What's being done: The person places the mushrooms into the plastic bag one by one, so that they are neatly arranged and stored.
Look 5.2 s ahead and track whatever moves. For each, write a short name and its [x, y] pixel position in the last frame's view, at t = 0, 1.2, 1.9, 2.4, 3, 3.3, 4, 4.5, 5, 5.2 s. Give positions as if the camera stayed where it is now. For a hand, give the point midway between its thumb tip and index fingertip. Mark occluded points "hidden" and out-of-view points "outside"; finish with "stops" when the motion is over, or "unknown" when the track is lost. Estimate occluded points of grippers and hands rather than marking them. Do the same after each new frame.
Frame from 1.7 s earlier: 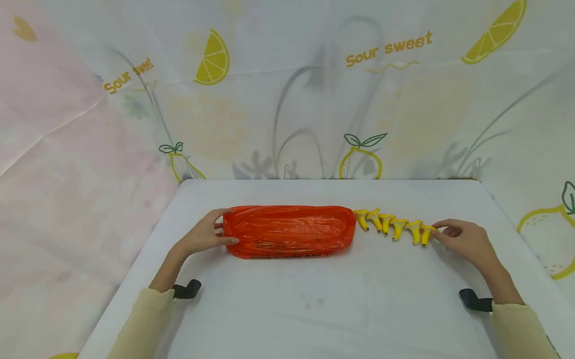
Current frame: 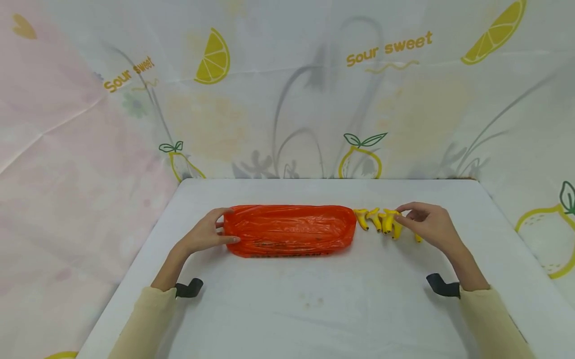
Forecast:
yellow toy mushroom: [389, 219] [344, 211] [313, 215] [292, 215] [272, 217] [265, 222] [251, 226] stops
right hand: [392, 216] [345, 206] [312, 210] [292, 211] [270, 212] [262, 217] [249, 221] [247, 222] [254, 220] [266, 218]

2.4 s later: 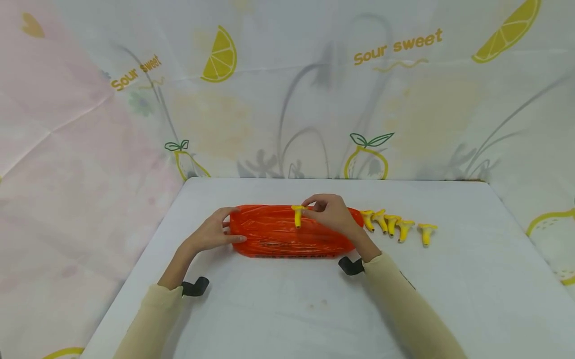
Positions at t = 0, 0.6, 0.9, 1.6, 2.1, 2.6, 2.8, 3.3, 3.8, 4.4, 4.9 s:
yellow toy mushroom: [297, 215] [277, 217] [270, 222] [256, 225] stops
right hand: [297, 211] [275, 212] [267, 217] [254, 221] [252, 222] [259, 220] [271, 218] [299, 216] [324, 209] [359, 203] [382, 203]

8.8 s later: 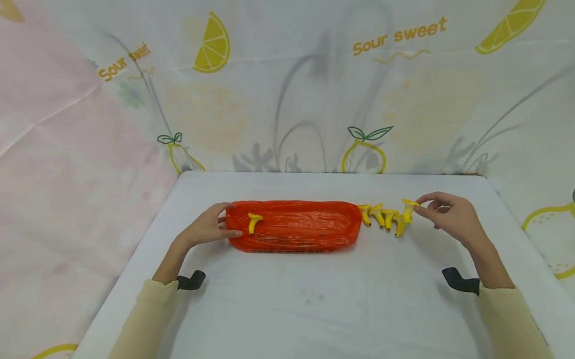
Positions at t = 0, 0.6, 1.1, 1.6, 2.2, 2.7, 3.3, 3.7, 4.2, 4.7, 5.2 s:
yellow toy mushroom: [408, 209] [380, 203] [355, 201] [333, 203] [314, 205] [298, 209] [284, 212] [276, 214] [269, 218] stops
right hand: [414, 206] [385, 199] [357, 195] [336, 198] [316, 200] [300, 203] [284, 207] [275, 209] [267, 213] [264, 216] [263, 217]

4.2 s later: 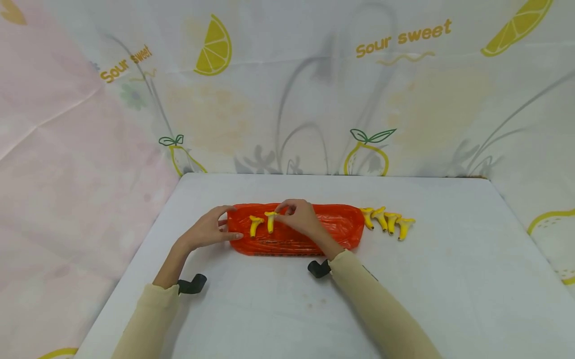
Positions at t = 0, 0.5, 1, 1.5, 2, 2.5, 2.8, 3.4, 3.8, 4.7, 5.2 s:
right hand: [269, 216] [266, 219] [265, 219] [272, 218] [288, 215] [305, 214] [316, 210] [338, 209] [356, 211] [386, 219] [393, 221]

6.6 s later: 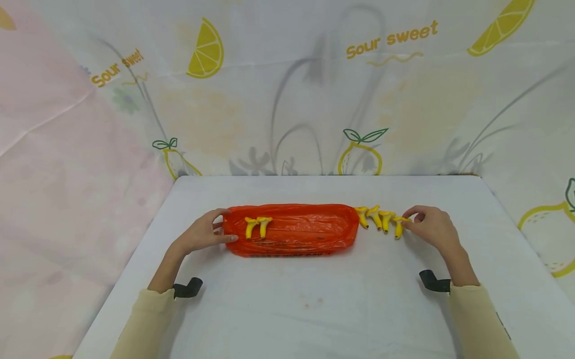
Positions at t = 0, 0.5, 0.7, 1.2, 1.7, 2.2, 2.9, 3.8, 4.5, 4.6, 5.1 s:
yellow toy mushroom: [399, 226] [400, 220] [397, 217] [386, 211] [373, 206] [357, 205] [332, 207] [301, 214] [282, 219] [280, 219] [275, 222]
right hand: [399, 221] [401, 216] [400, 212] [389, 205] [377, 201] [360, 199] [334, 200] [301, 208] [280, 214] [280, 214] [273, 217]

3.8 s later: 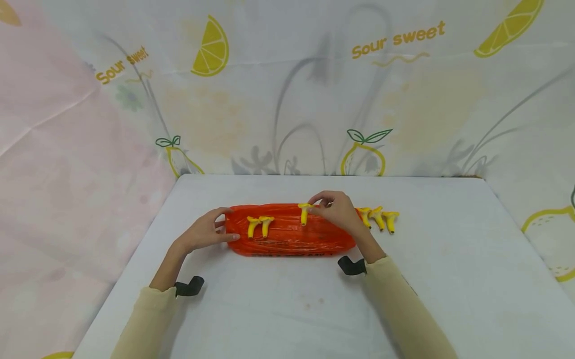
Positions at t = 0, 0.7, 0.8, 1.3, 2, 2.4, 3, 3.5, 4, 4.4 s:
yellow toy mushroom: [305, 213] [285, 219] [283, 219] [277, 222] stops
right hand: [304, 208] [283, 213] [282, 213] [275, 217] [276, 219] [280, 219] [297, 216] [315, 217] [335, 215] [352, 214]

